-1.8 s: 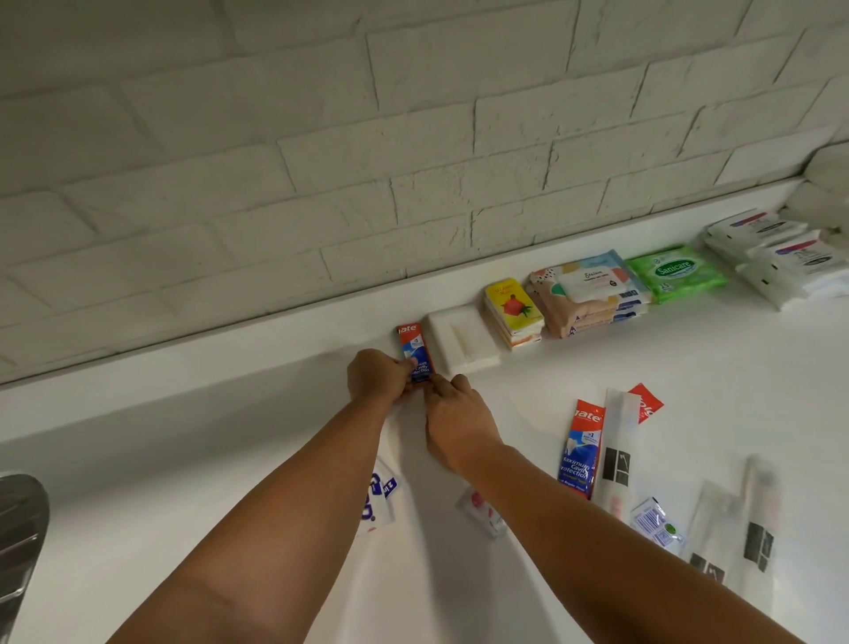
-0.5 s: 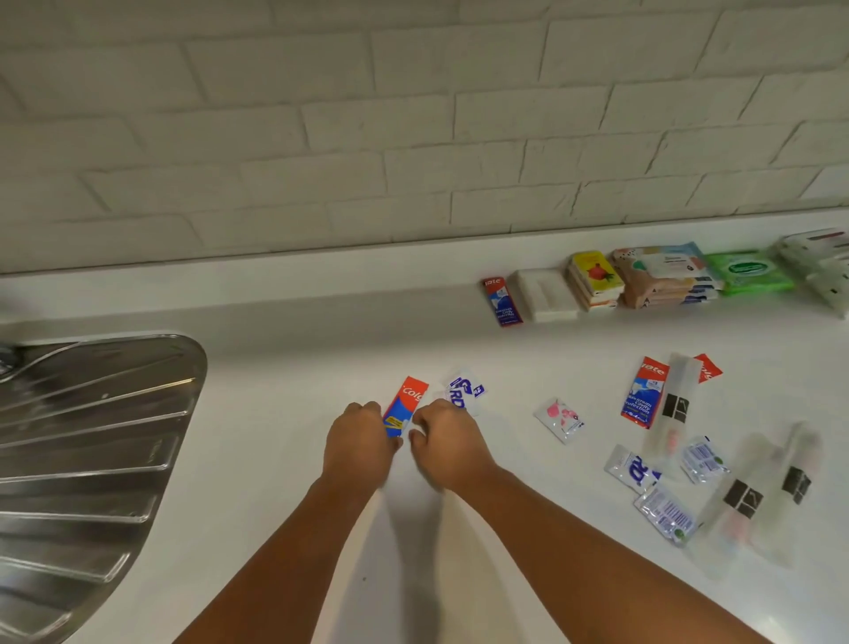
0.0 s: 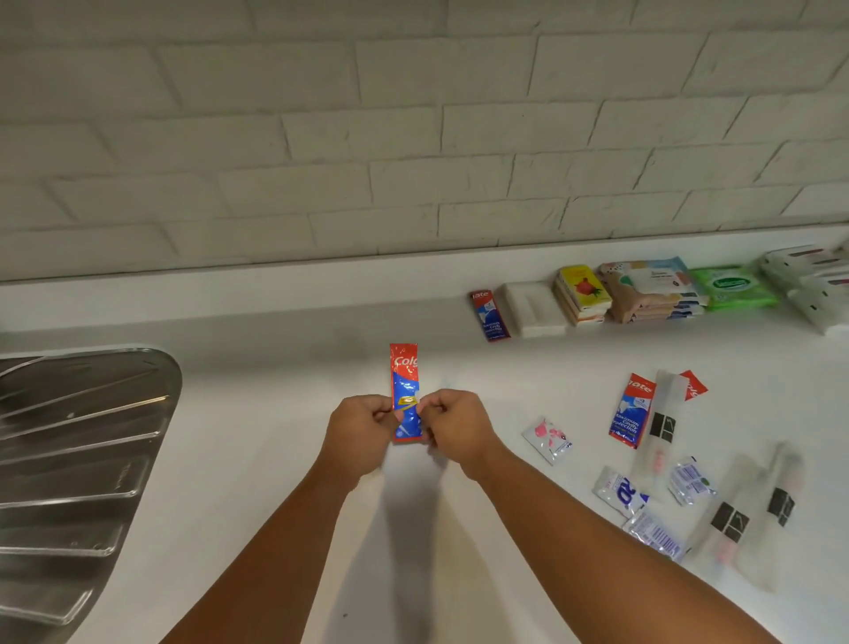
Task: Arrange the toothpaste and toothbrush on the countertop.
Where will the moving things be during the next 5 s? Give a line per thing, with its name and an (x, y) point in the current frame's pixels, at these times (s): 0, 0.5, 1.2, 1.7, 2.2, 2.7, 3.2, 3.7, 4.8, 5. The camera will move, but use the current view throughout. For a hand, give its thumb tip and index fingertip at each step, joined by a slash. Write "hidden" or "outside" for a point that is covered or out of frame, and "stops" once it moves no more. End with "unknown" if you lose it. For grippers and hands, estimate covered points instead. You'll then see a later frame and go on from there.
red and blue toothpaste sachet printed 'Colg': (406, 392) (458, 326) (466, 318) (467, 319) (468, 319) (468, 319) (468, 319) (468, 319) hidden hidden
red and blue toothpaste sachet printed 'gate': (633, 409) (633, 409) (633, 409) (633, 409) (633, 409) (633, 406) (640, 404) (577, 371) (467, 319) (467, 319)
left hand: (396, 413)/(404, 412) (456, 337)/(452, 340) (467, 328)/(453, 330) (464, 325)/(456, 332) (531, 347)/(527, 344) (641, 417)/(617, 397) (637, 421)/(631, 421) (575, 393)/(581, 391) (468, 325)/(461, 327) (466, 325)/(458, 325)
right hand: (429, 414)/(418, 418) (499, 360)/(493, 338) (497, 363)/(492, 335) (498, 366)/(492, 341) (566, 371)/(562, 353) (671, 420)/(653, 406) (670, 417)/(652, 409) (602, 405)/(603, 405) (490, 350)/(484, 358) (489, 348)/(484, 357)

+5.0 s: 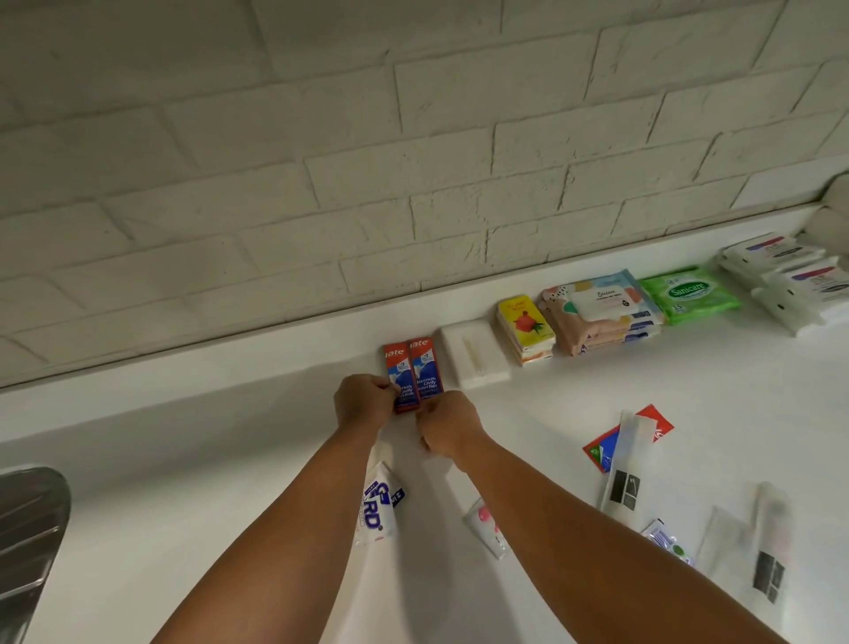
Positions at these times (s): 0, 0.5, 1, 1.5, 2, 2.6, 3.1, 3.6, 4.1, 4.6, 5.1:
red and blue toothpaste sachet printed 'Colg': (627, 438) (627, 438) (627, 438) (612, 441) (605, 441) (483, 409) (425, 352) (428, 366) (428, 365) stops
left hand: (398, 385)/(391, 384) (414, 381)/(419, 383) (586, 444)/(577, 425) (617, 461)/(598, 437) (596, 446)/(596, 438) (466, 429)/(476, 438) (425, 390)/(430, 384) (425, 389)/(423, 377) (426, 397)/(407, 379) (424, 408)/(393, 369) (420, 403)/(397, 375)
right hand: (423, 412)/(420, 422) (459, 412)/(445, 412) (603, 439)/(585, 424) (646, 448)/(623, 430) (626, 434)/(610, 423) (503, 395)/(498, 384) (450, 399)/(442, 398) (439, 397)/(434, 400) (448, 395)/(441, 386) (435, 378)/(439, 369) (420, 373)/(422, 361)

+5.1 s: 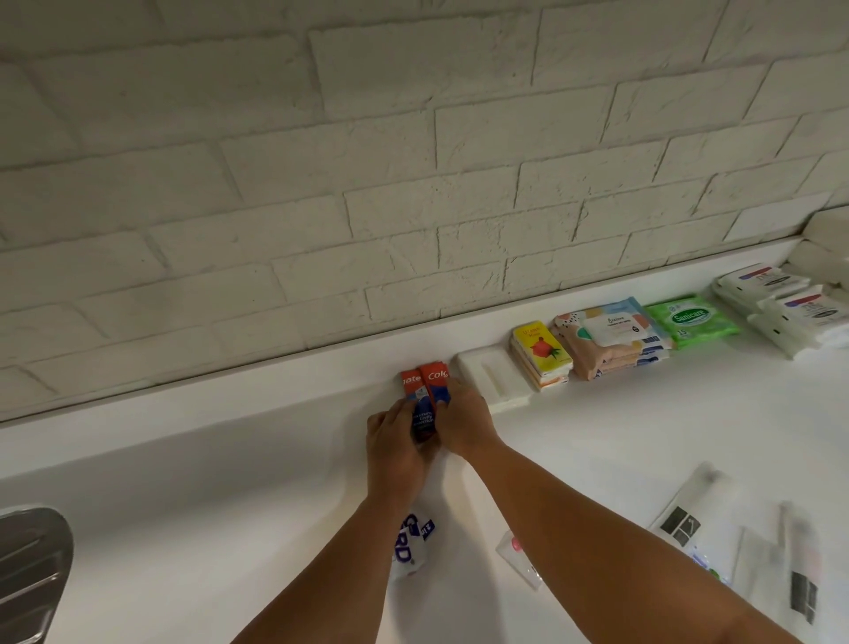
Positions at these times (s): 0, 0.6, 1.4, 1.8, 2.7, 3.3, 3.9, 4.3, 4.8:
toothbrush in frosted wrapper with black label: (681, 524) (681, 524) (681, 524) (681, 530) (494, 493) (387, 437) stops
left hand: (443, 429)/(418, 402) (448, 422)/(428, 405) (685, 578)/(655, 539) (672, 582)/(652, 557) (514, 555)/(498, 594) (399, 474)/(390, 487) (389, 467)/(373, 466) (386, 530)/(376, 511) (569, 551)/(570, 536)
right hand: (443, 399)/(444, 387) (463, 424)/(450, 406) (724, 540)/(699, 515) (723, 547)/(692, 519) (515, 499)/(515, 514) (412, 467)/(409, 484) (410, 464)/(414, 458) (428, 513)/(435, 498) (603, 531)/(580, 520)

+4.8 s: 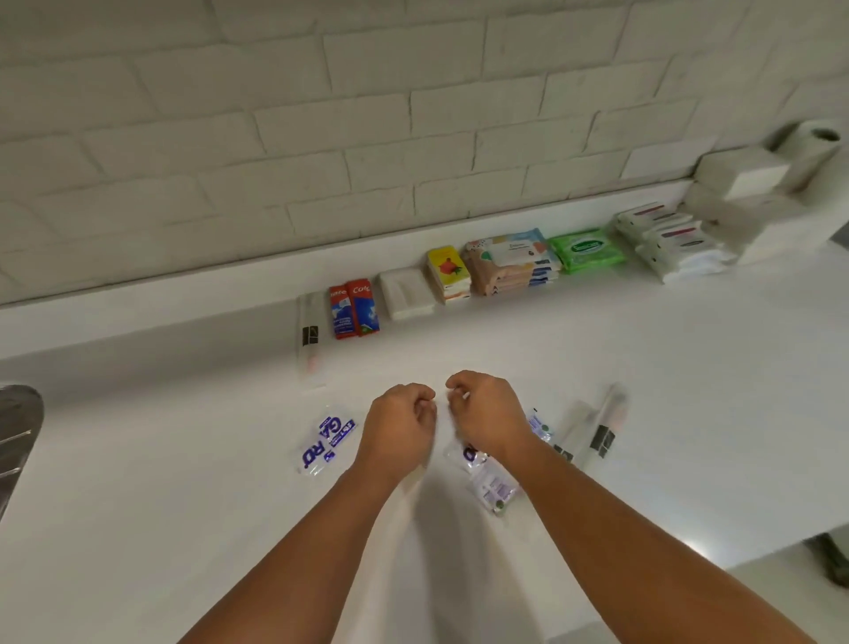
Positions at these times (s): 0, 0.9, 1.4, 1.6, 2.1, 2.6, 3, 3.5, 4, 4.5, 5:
toothbrush in frosted wrapper with black label: (602, 438) (609, 443) (623, 425) (598, 397) (409, 363) (291, 342) stops
left hand: (428, 402)/(433, 395) (613, 462)/(601, 463) (624, 458)/(619, 450) (595, 428)/(590, 417) (407, 407)/(392, 420) (290, 372)/(287, 374) (290, 363)/(286, 363) (295, 362)/(281, 360) (298, 351)/(293, 346) (456, 404)/(455, 391) (560, 476)/(539, 458)
right hand: (458, 391)/(446, 386) (648, 450)/(649, 472) (628, 428)/(646, 442) (603, 401)/(608, 411) (406, 367)/(402, 370) (310, 355)/(310, 348) (309, 375)/(311, 360) (315, 376)/(314, 354) (324, 371)/(331, 347) (497, 401)/(492, 383) (591, 459)/(585, 456)

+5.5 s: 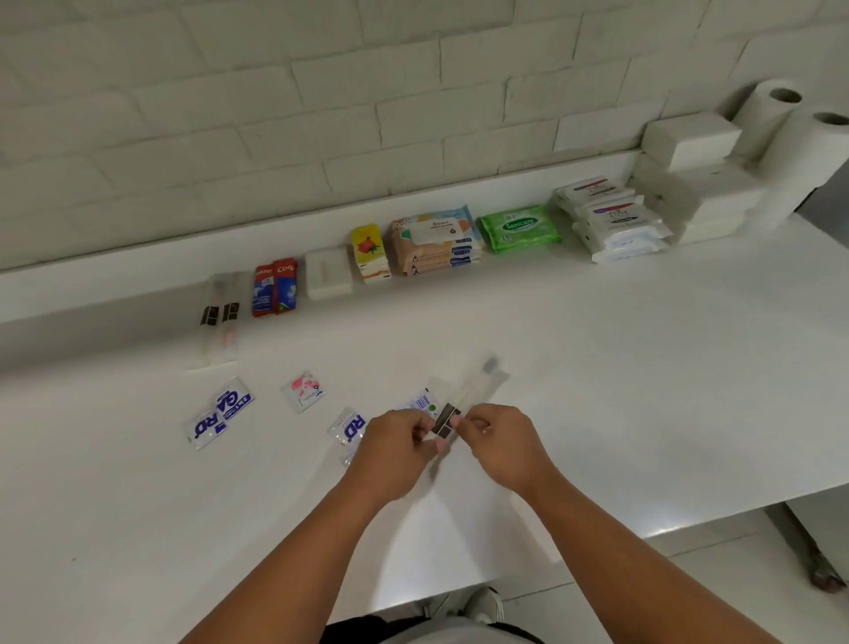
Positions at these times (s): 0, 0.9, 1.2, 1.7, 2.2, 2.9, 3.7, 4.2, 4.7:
toothbrush in frosted wrapper with black label: (447, 421) (205, 362) (151, 333) (168, 318) (169, 317) (154, 330) stops
white sachet with blue 'RD' lettering: (206, 426) (206, 426) (206, 426) (206, 426) (206, 426) (206, 426) (180, 407) (122, 353) (147, 299)
white sachet with blue 'GA' lettering: (232, 400) (232, 400) (232, 400) (232, 400) (232, 400) (232, 400) (230, 402) (239, 404) (189, 324)
left hand: (439, 439)/(430, 437) (205, 403)/(187, 420) (158, 367)/(152, 370) (180, 342)/(168, 353) (185, 338)/(173, 355) (209, 405)/(207, 388) (163, 410)/(167, 411) (118, 367)/(120, 362) (155, 304)/(149, 317)
right hand: (456, 418)/(470, 443) (221, 352)/(212, 354) (191, 346)/(204, 329) (189, 362)/(192, 340) (194, 363)/(192, 343) (227, 394)/(231, 385) (226, 393)/(241, 380) (227, 404)/(244, 385) (186, 324)/(179, 331)

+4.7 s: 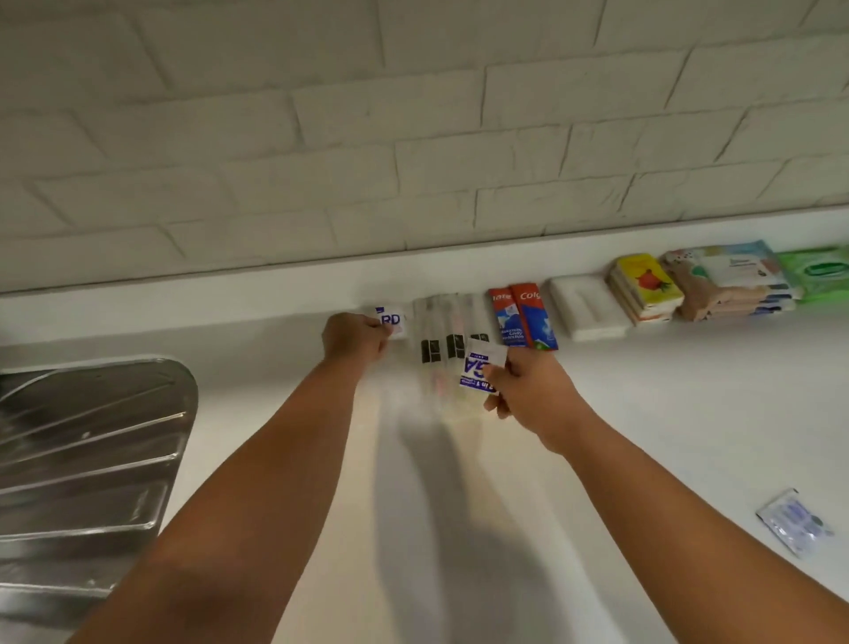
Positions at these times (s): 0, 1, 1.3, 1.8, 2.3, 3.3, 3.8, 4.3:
white sachet with blue 'GA' lettering: (483, 367) (436, 342) (397, 329) (357, 322) (361, 322) stops
white sachet with barcode: (762, 597) (762, 597) (762, 597) (762, 597) (762, 597) (762, 597) (776, 605) (786, 585)
left hand: (393, 326)/(388, 341) (377, 305)/(378, 323) (381, 340)/(384, 338) (344, 328)/(343, 333) (345, 324)/(344, 330) (615, 444)/(620, 435) (699, 548)/(713, 505) (696, 545)/(683, 532)
right hand: (489, 369)/(490, 378) (447, 350)/(436, 351) (409, 335)/(395, 337) (401, 324)/(394, 320) (394, 334)/(386, 327) (679, 473)/(655, 440) (766, 609)/(779, 576) (770, 585)/(806, 596)

